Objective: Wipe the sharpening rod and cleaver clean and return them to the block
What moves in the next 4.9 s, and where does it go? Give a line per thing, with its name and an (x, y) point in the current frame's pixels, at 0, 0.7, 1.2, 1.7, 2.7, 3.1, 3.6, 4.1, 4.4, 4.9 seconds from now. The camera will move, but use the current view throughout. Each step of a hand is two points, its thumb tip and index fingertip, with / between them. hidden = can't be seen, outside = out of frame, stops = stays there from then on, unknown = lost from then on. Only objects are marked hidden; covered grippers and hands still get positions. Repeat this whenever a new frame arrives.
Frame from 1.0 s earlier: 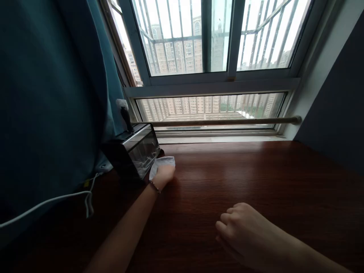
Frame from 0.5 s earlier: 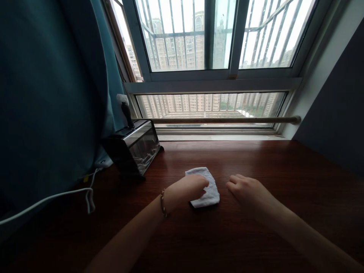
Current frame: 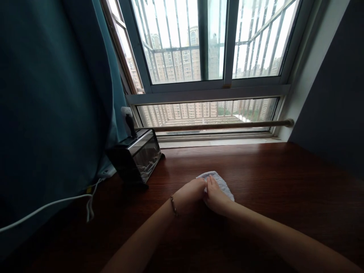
white and black cleaning cloth: (217, 186) (270, 190) (283, 194) (283, 195) (283, 195) (283, 195) (283, 195) (281, 192) stops
black knife block: (137, 158) (137, 158) (141, 158) (156, 158) (187, 160) (204, 161) stops
black-handled sharpening rod: (131, 127) (131, 127) (131, 127) (150, 126) (185, 124) (204, 123) stops
left hand: (205, 192)/(206, 192) (141, 152)/(107, 140) (144, 155)/(107, 143) unknown
right hand: (207, 195)/(208, 179) (258, 190)/(262, 181) (268, 191)/(273, 183) (189, 158)/(186, 146) (194, 151)/(193, 147) (212, 152)/(210, 148) (215, 157)/(215, 144) unknown

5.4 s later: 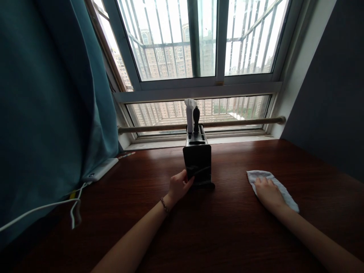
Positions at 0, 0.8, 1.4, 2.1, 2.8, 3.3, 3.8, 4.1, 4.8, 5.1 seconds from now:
white and black cleaning cloth: (272, 190) (259, 189) (259, 188) (260, 187) (259, 187) (259, 188) (253, 181) (263, 180) (252, 183) (248, 191)
black-handled sharpening rod: (196, 121) (196, 121) (196, 121) (196, 120) (188, 84) (197, 104) (239, 158) (259, 181) (249, 184) (241, 179)
left hand: (193, 177)/(188, 180) (191, 177)/(188, 180) (182, 120)/(178, 124) (203, 111)/(194, 114) (182, 31)/(181, 51) (157, 71)/(159, 82) (202, 151)/(202, 158) (232, 191)/(229, 194) (240, 217)/(237, 212) (237, 207)/(234, 208)
right hand: (259, 183)/(259, 185) (245, 187)/(245, 180) (244, 187)/(243, 178) (244, 186)/(243, 178) (245, 186)/(243, 177) (244, 186)/(241, 180) (257, 174)/(255, 173) (263, 174)/(258, 169) (259, 174)/(253, 172) (249, 180)/(242, 178)

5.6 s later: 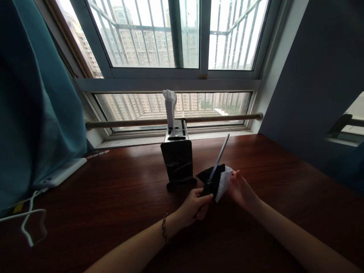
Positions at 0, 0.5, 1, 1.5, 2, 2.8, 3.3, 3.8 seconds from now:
white and black cleaning cloth: (218, 180) (218, 181) (222, 180) (219, 171) (216, 173) (220, 186) (239, 164) (246, 162)
black-handled sharpening rod: (214, 170) (215, 170) (212, 171) (213, 171) (224, 173) (226, 176) (226, 180) (223, 180)
left hand: (214, 195)/(210, 200) (214, 194)/(211, 200) (213, 193)/(209, 198) (214, 194)/(209, 200) (218, 203)/(214, 206) (218, 205)/(217, 207) (219, 203)/(215, 204) (213, 201)/(209, 204)
right hand: (235, 171)/(223, 168) (223, 179)/(220, 175) (229, 180)/(231, 174) (233, 174)/(232, 169) (228, 172)/(229, 173) (220, 185)/(218, 179) (242, 162)/(242, 158) (248, 157)/(248, 155)

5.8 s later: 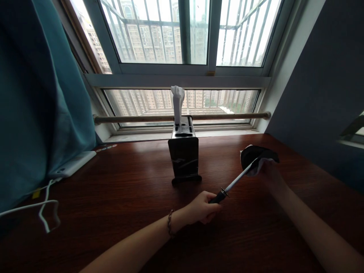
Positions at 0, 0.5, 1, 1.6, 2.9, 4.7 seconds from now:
white and black cleaning cloth: (258, 159) (243, 170) (227, 183) (234, 174) (244, 165) (252, 162)
left hand: (224, 207)/(218, 209) (222, 204)/(215, 205) (222, 204)/(219, 207) (223, 203)/(220, 207) (218, 202)/(213, 206) (222, 200)/(221, 210)

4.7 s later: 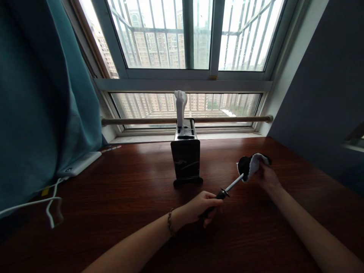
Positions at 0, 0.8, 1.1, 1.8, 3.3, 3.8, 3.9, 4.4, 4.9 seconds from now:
white and black cleaning cloth: (253, 165) (247, 168) (235, 177) (228, 186) (226, 192) (226, 192) (226, 192) (226, 192) (224, 186)
black-handled sharpening rod: (233, 185) (227, 185) (228, 183) (231, 181) (224, 185) (226, 184) (226, 185) (226, 181) (226, 176)
left hand: (223, 202)/(221, 212) (217, 199)/(215, 208) (218, 202)/(215, 208) (222, 205)/(220, 209) (219, 208)/(224, 194) (219, 209)/(224, 195) (219, 209)/(224, 195) (218, 207)/(224, 192) (216, 203)/(221, 186)
right hand: (258, 160)/(259, 158) (249, 165)/(248, 163) (236, 177)/(232, 170) (227, 186)/(226, 179) unknown

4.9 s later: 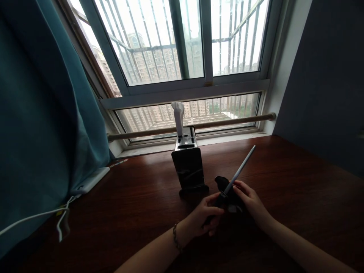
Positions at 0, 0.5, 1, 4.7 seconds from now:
white and black cleaning cloth: (230, 194) (231, 192) (244, 175) hidden
black-handled sharpening rod: (231, 183) (227, 178) (225, 182) (242, 196)
left hand: (223, 213)/(228, 194) (222, 210)/(225, 192) (224, 208)/(228, 200) (228, 223)/(233, 219)
right hand: (233, 188)/(230, 183) (233, 186)/(230, 189) (252, 170)/(248, 171) unknown

